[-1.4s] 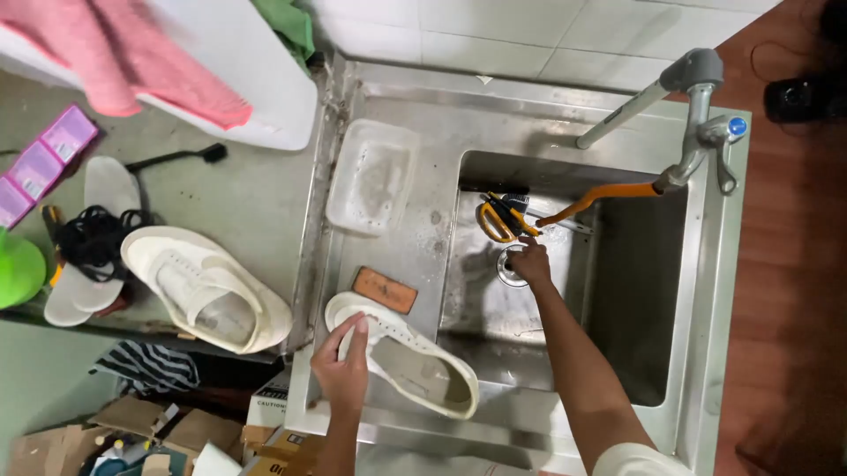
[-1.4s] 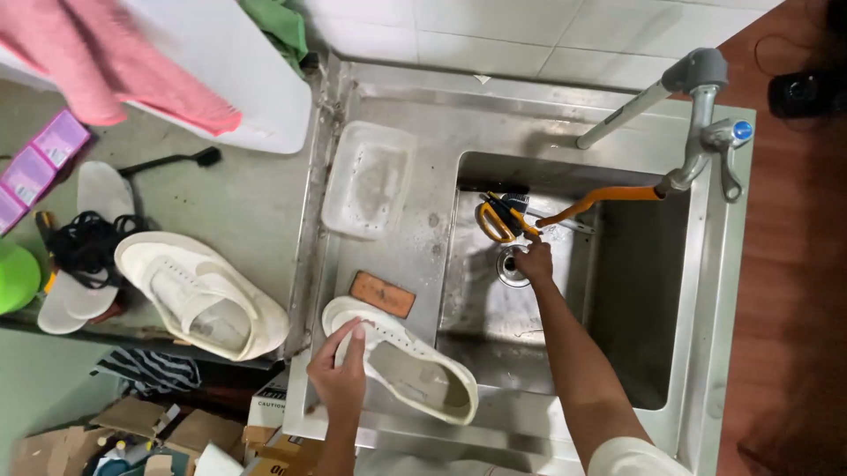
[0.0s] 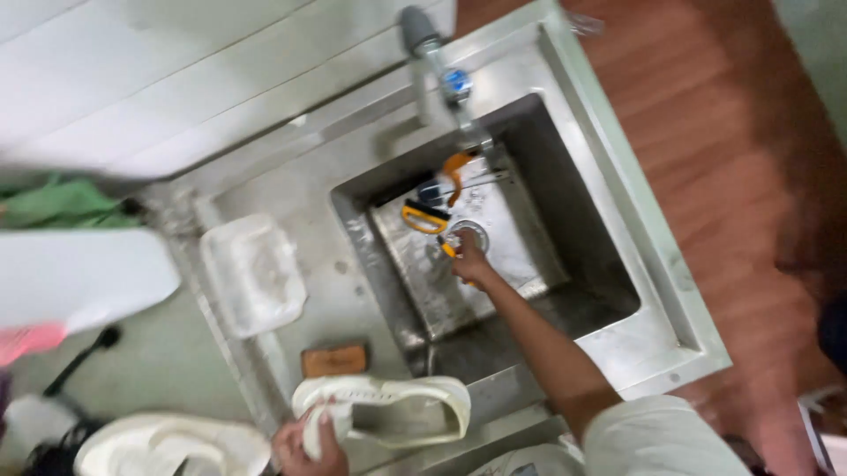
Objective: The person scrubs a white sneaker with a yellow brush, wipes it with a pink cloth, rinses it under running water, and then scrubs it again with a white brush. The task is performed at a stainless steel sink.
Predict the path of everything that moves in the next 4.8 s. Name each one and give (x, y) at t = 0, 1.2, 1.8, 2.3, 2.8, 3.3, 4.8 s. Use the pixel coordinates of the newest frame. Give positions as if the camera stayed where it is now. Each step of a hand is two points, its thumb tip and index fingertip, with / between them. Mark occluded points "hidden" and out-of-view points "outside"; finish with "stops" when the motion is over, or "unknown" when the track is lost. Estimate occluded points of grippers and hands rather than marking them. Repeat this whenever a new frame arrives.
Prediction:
white sneaker: hidden (383, 428) (381, 427) (383, 433) (384, 422) (383, 432) (400, 423)
yellow brush with long yellow-black handle: (450, 249) (336, 396) (336, 396) (332, 395) (336, 385) (335, 387) (352, 369)
right hand: (449, 257)/(453, 240) (344, 396)/(331, 395) (336, 398)/(326, 392) (334, 397)/(321, 389) (339, 394)/(331, 385) (339, 403)/(330, 394) (349, 380)/(344, 368)

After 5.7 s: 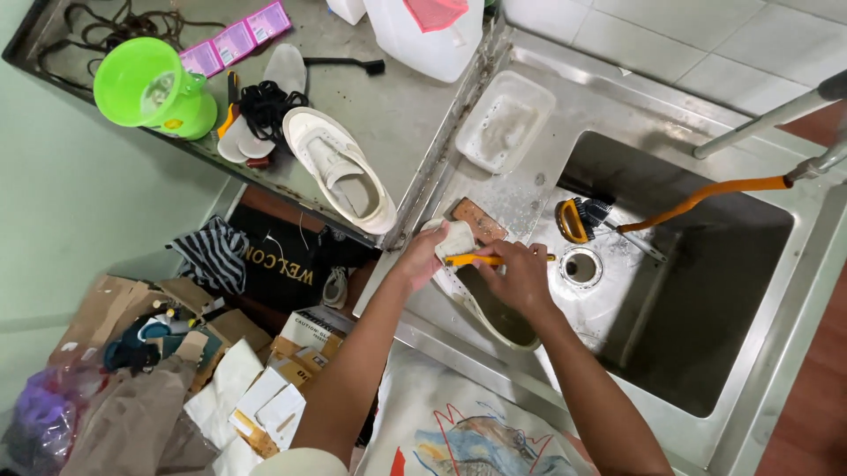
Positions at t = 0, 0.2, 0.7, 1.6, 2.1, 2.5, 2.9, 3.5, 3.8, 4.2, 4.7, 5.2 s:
yellow brush with long yellow-black handle: (482, 259) (496, 240) (506, 232) (484, 255) (550, 254) (645, 274) (540, 270) (473, 236) (487, 231) (494, 233) (492, 240) (503, 233)
left hand: (449, 219)/(462, 226) (448, 220)/(463, 228) (446, 219)/(462, 226) (439, 219)/(454, 230) (439, 220)/(455, 226) (448, 238)/(446, 225) (448, 254)/(441, 239) stops
right hand: (481, 260)/(481, 248) (489, 252)/(495, 244) (496, 245)/(503, 236) (481, 260)/(470, 251) (521, 258)/(522, 246) (628, 279)/(639, 277) (540, 276)/(540, 262) (467, 246)/(466, 237) (479, 237)/(482, 226) (485, 241)/(491, 232) (489, 239)/(495, 231) (492, 238)/(498, 228)

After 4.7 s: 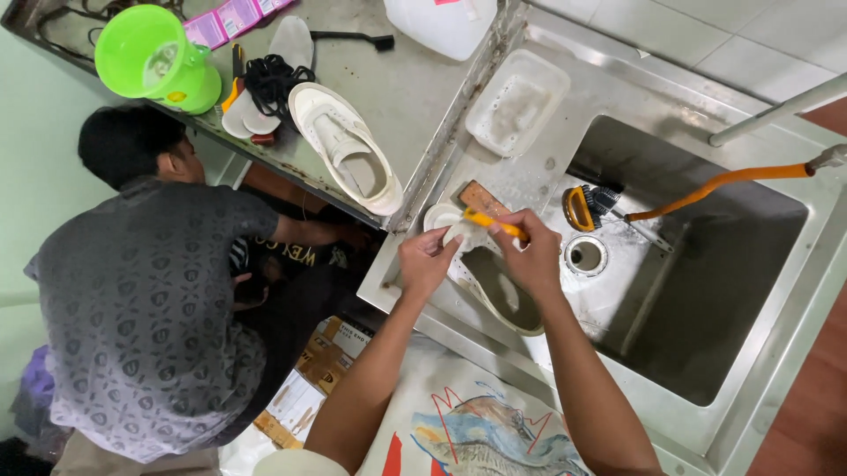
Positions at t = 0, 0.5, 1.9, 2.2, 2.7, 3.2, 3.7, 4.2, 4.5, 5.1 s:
yellow brush with long yellow-black handle: (502, 226) (516, 219) (539, 229) (539, 244) (569, 286) (523, 250) (510, 244) (508, 236) (510, 247) (583, 383)
left hand: (461, 240)/(453, 228) (462, 242)/(453, 230) (468, 244)/(462, 231) (467, 245)/(464, 233) (473, 249)/(472, 230) (483, 242)/(490, 228) (481, 239)/(485, 226) (481, 234)/(485, 222) (477, 236)/(481, 228) (447, 256)/(455, 233)
right hand: (499, 226)/(505, 218) (501, 225)/(508, 215) (515, 229)/(523, 224) (518, 248)/(527, 242) (551, 278)/(561, 280) (513, 244)/(524, 247) (501, 242)/(513, 245) (499, 233)/(511, 235) (501, 242)/(512, 244) (569, 383)/(583, 387)

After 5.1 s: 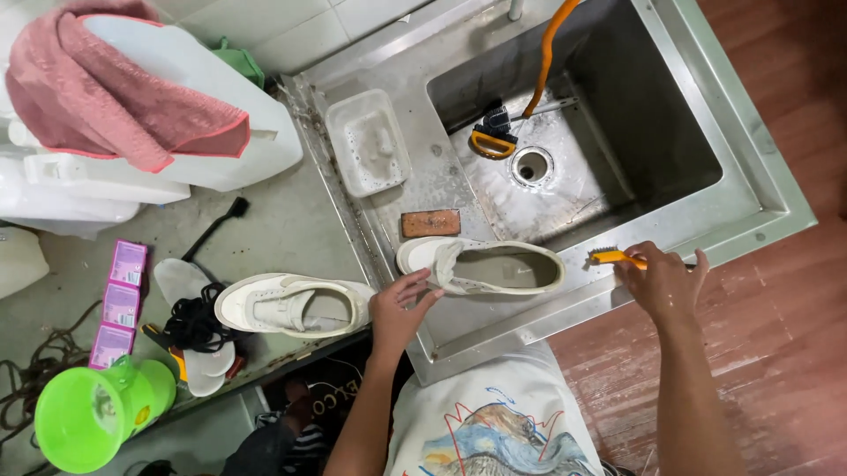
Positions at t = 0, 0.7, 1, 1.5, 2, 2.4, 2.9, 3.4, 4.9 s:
white sneaker: (479, 267) (470, 266) (471, 266) (472, 265) (520, 273) (454, 268) (474, 257) (456, 273) (480, 271)
pink cloth: (112, 95) (112, 95) (112, 95) (36, 80) (551, 340) (535, 301) (426, 269) (513, 222) (466, 286)
left hand: (442, 294)/(429, 271) (426, 309)/(424, 301) (364, 271)/(345, 257) outside (526, 416)/(533, 405) (454, 310)/(423, 249) (435, 293)/(431, 283) (423, 255)/(436, 259) (469, 304)/(455, 262)
right hand: (621, 267)/(633, 257) (511, 294)/(510, 289) (513, 295)/(509, 291) (503, 293)/(506, 276) (372, 73)/(342, 97) (486, 246)/(493, 253) (418, 216)/(430, 220) (517, 241)/(553, 219) (455, 294)/(462, 294)

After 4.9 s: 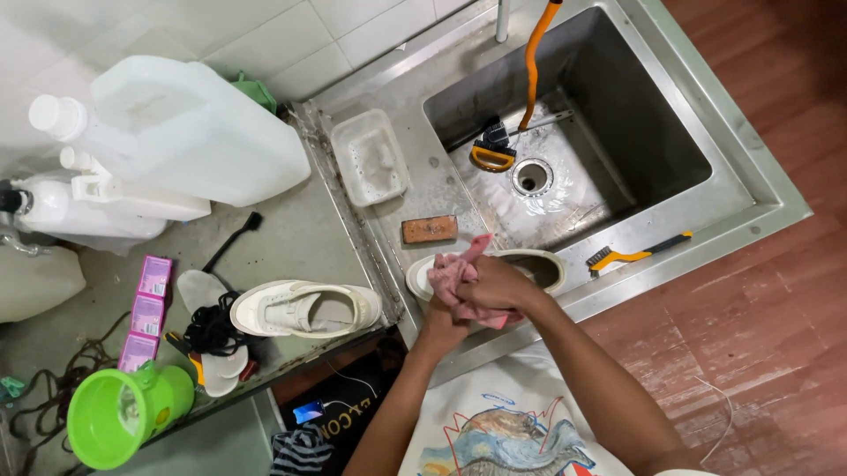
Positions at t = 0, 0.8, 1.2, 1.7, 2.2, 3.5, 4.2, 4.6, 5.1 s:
white sneaker: (484, 275) (485, 273) (478, 292) (462, 290) (477, 270) (486, 254) (607, 183) (636, 191) (627, 143)
pink cloth: (466, 283) (479, 288) (521, 274) (556, 277) (435, 304) (530, 326) (634, 174) (653, 114) (679, 214)
left hand: (475, 308)/(461, 267) (456, 315)/(445, 261) (422, 312)/(374, 298) (411, 274)/(422, 254) (434, 284)/(418, 241) (466, 291)/(487, 262) (604, 209)/(553, 159) (635, 217)/(584, 164) (644, 178)/(556, 134)
right hand: (460, 296)/(467, 297) (503, 320)/(496, 290) (521, 312)/(523, 274) (539, 340)/(532, 287) (436, 362)/(425, 315) (535, 343)/(532, 331) (620, 218)/(636, 190) (673, 129)/(669, 112) (726, 212)/(719, 204)

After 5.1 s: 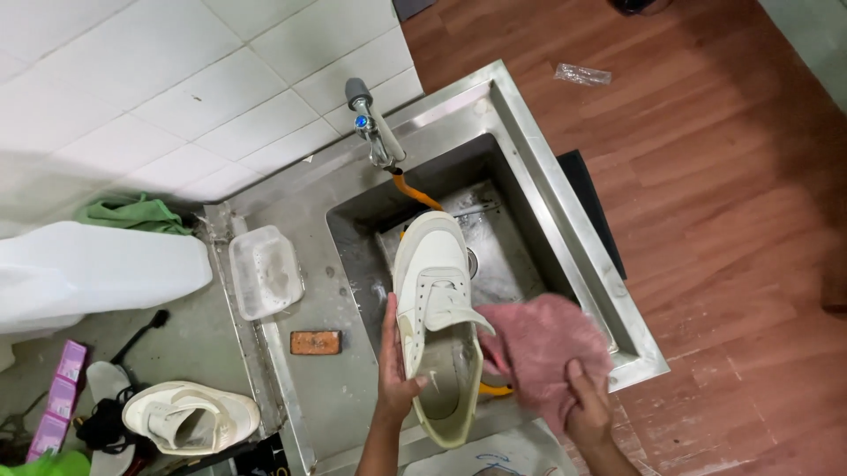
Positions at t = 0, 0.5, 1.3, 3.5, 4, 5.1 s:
white sneaker: (438, 324) (416, 361) (389, 376) hidden hidden (324, 447)
pink cloth: (545, 350) (521, 225) (396, 113) stops
white-handled brush with dark head: (474, 210) (474, 210) (474, 210) (455, 216) (450, 247) (456, 245)
left hand: (427, 377)/(391, 296) (411, 414)/(371, 336) (372, 441)/(342, 363) unknown
right hand: (574, 364)/(574, 351) (523, 223)/(517, 198) (401, 60)/(410, 72) (472, 233)/(470, 212) (476, 266)/(472, 256) (473, 260)/(474, 249)

